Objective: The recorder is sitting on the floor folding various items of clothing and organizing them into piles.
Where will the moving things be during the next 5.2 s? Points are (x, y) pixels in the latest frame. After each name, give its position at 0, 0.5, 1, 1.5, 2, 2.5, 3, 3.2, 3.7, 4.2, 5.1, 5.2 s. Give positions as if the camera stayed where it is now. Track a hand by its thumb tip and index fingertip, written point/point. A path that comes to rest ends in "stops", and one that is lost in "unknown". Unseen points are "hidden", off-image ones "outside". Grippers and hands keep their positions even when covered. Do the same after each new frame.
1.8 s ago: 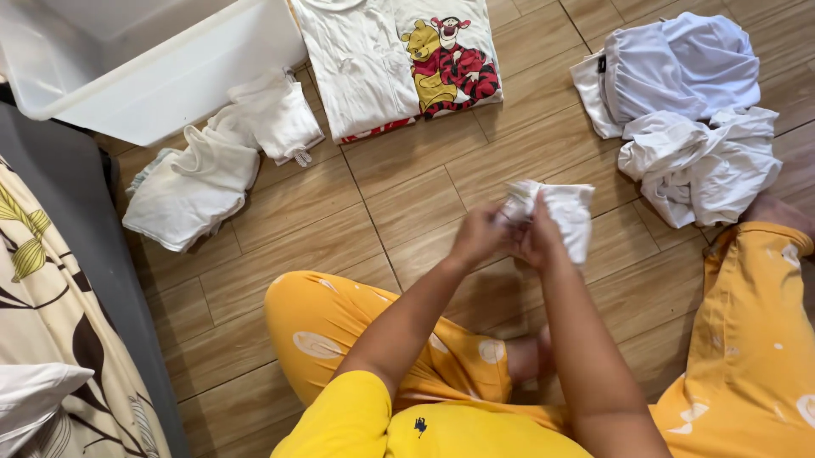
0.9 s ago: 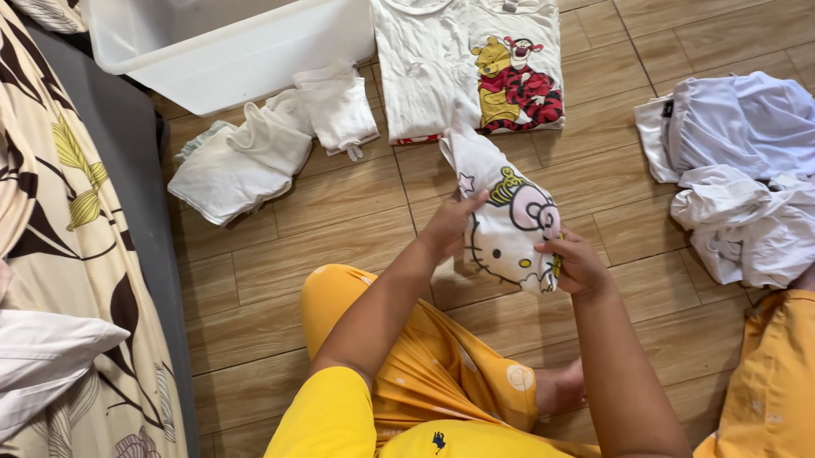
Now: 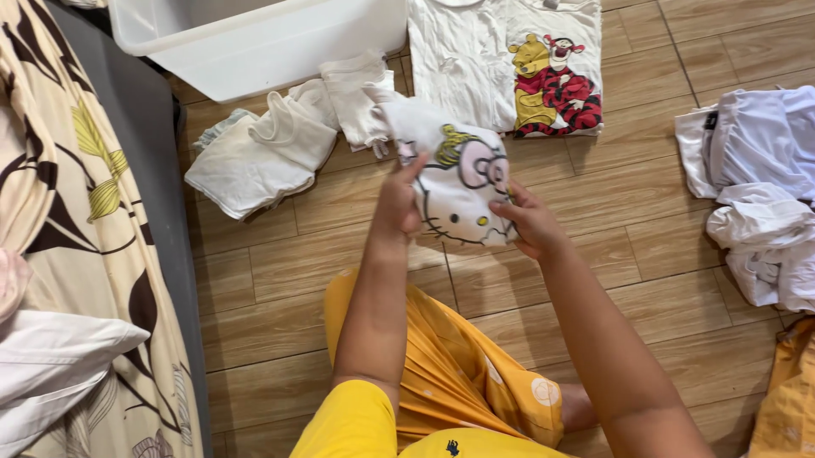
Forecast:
white Hello Kitty shirt: (452, 178) (429, 196) (447, 167) (465, 170) (344, 88) (360, 68) (374, 96) stops
cream eyelet button-up shirt: hidden hidden hidden hidden hidden hidden outside outside outside outside (651, 18) (647, 46)
left hand: (426, 155)/(438, 145) (415, 182)/(418, 187) (445, 160)/(458, 161) (461, 168)/(456, 171) (323, 140)/(314, 139) (363, 133)/(351, 132) (411, 163)/(396, 148) (454, 170)/(443, 153) (502, 90)/(472, 63) (507, 110)/(476, 83) (469, 118)/(473, 129) (484, 146)/(492, 159)
right hand: (492, 207)/(485, 181) (461, 203)/(472, 197) (492, 191)/(458, 199) (535, 158)/(488, 144) (407, 112)/(404, 93) (408, 114)/(432, 87) (494, 74)/(509, 53) (534, 76)/(540, 62) (564, 67)/(566, 60) (589, 35)/(588, 27) (561, 146)/(563, 145) (528, 169)/(531, 163)

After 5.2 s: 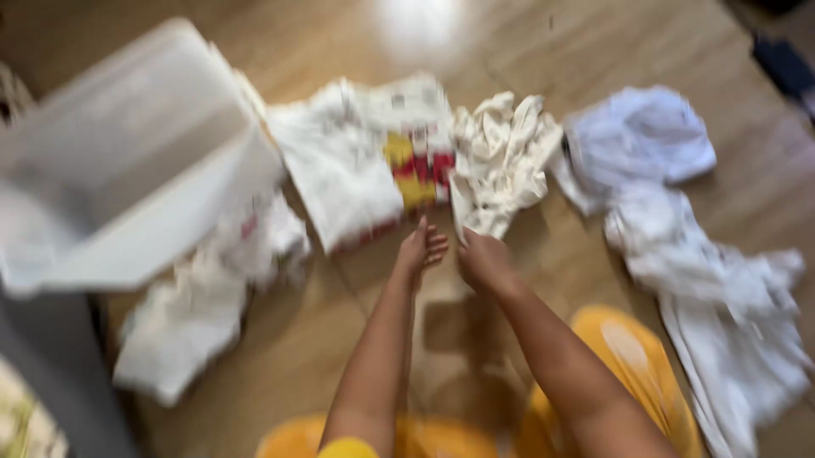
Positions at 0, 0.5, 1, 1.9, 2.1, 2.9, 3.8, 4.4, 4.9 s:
cream eyelet button-up shirt: (502, 163) (435, 323) (420, 356) (412, 329) (407, 343) (495, 431) (471, 442) outside (454, 415)
left hand: (421, 226)/(434, 234) (341, 293)/(336, 293) (378, 313)/(372, 304) (383, 306)/(382, 304) (398, 298)/(399, 297) (455, 356)/(467, 356) (428, 315)/(459, 305) (461, 352)/(474, 331) (375, 309)/(390, 287)
right hand: (459, 248)/(463, 239) (437, 318)/(431, 309) (472, 291)/(485, 278) (475, 348)/(472, 337) (448, 376)/(451, 370) (488, 292)/(489, 282) (480, 307)/(471, 301) (481, 302)/(479, 296) (514, 292)/(504, 275)

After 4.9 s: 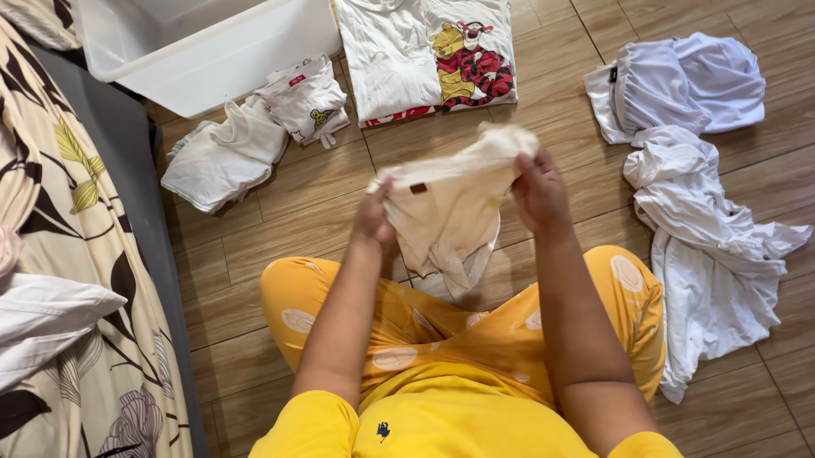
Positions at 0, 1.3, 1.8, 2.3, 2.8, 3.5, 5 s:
cream eyelet button-up shirt: (452, 204) (453, 208) (455, 207) (464, 196) (477, 220) (477, 187) (491, 177)
left hand: (393, 176)/(407, 165) (405, 200)/(436, 201) (379, 190)/(405, 186) (351, 196)/(363, 193) (447, 203)/(457, 198) (393, 136)/(385, 123) (413, 158)/(413, 149)
right hand: (519, 158)/(511, 145) (452, 237)/(457, 231) (514, 177)/(490, 171) (614, 162)/(573, 141) (491, 211)/(476, 195) (573, 153)/(561, 143) (593, 153)/(597, 159)

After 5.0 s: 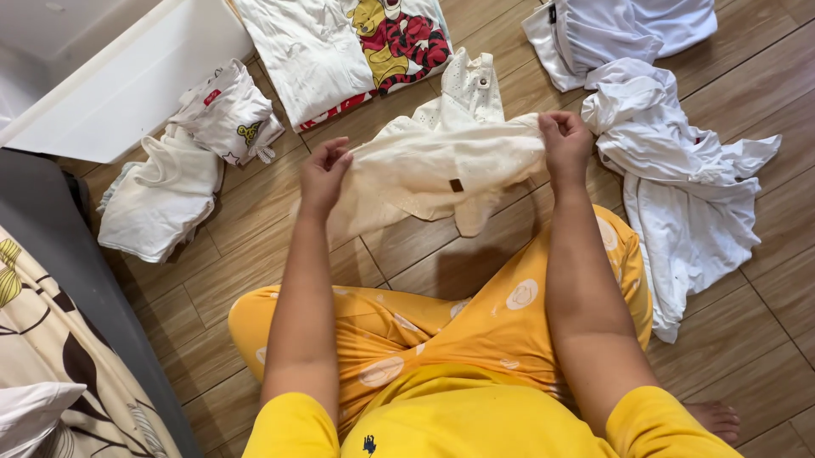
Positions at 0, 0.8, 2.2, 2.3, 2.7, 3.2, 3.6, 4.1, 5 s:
cream eyelet button-up shirt: (439, 163) (446, 165) (443, 135) (427, 79) (480, 145) (481, 196) (472, 190) (461, 167) (474, 187)
left hand: (353, 159)/(352, 149) (354, 201)/(352, 204) (287, 109)/(289, 116) (239, 42)/(244, 46) (356, 174)/(352, 159) (404, 209)/(393, 204) (401, 140)/(386, 138) (355, 87)/(350, 69) (385, 162)/(376, 161)
right hand: (539, 118)/(545, 123) (526, 164)/(533, 158) (557, 82)/(551, 93) (604, 1)/outside (600, 157)/(611, 154) (532, 186)/(528, 177) (500, 173)/(499, 155) (499, 148)/(509, 117) (509, 113)/(530, 91)

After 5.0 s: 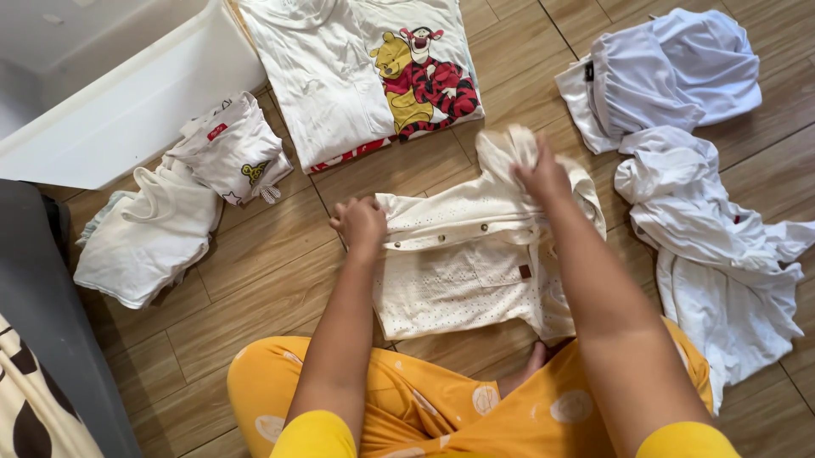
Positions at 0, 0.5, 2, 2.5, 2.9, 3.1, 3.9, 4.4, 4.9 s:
cream eyelet button-up shirt: (478, 239) (473, 239) (476, 209) (481, 209) stops
left hand: (382, 209)/(373, 206) (383, 191)/(371, 195) (400, 250)/(387, 233) (387, 248)/(388, 240) (405, 253)/(401, 242) (424, 250)/(418, 244) (497, 217)/(492, 216) stops
right hand: (517, 162)/(539, 140) (550, 150)/(563, 138) (536, 226)/(550, 191) (509, 228)/(513, 225) (500, 226)/(499, 220) stops

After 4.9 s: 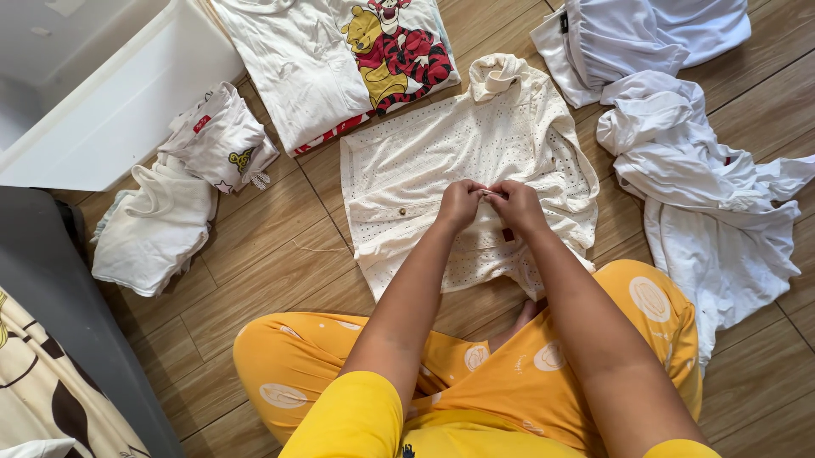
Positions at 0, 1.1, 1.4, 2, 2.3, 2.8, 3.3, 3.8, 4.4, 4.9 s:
left hand: (484, 191)/(484, 190) (409, 229)/(406, 226) (406, 222)/(405, 218) (411, 219)/(406, 218) (410, 219)/(405, 219) (411, 216)/(409, 213) stops
right hand: (486, 196)/(490, 191) (489, 190)/(492, 183) (419, 204)/(418, 204) (417, 214)/(421, 214) (417, 215)/(418, 212) (417, 210)/(419, 214) (421, 209)/(419, 211) stops

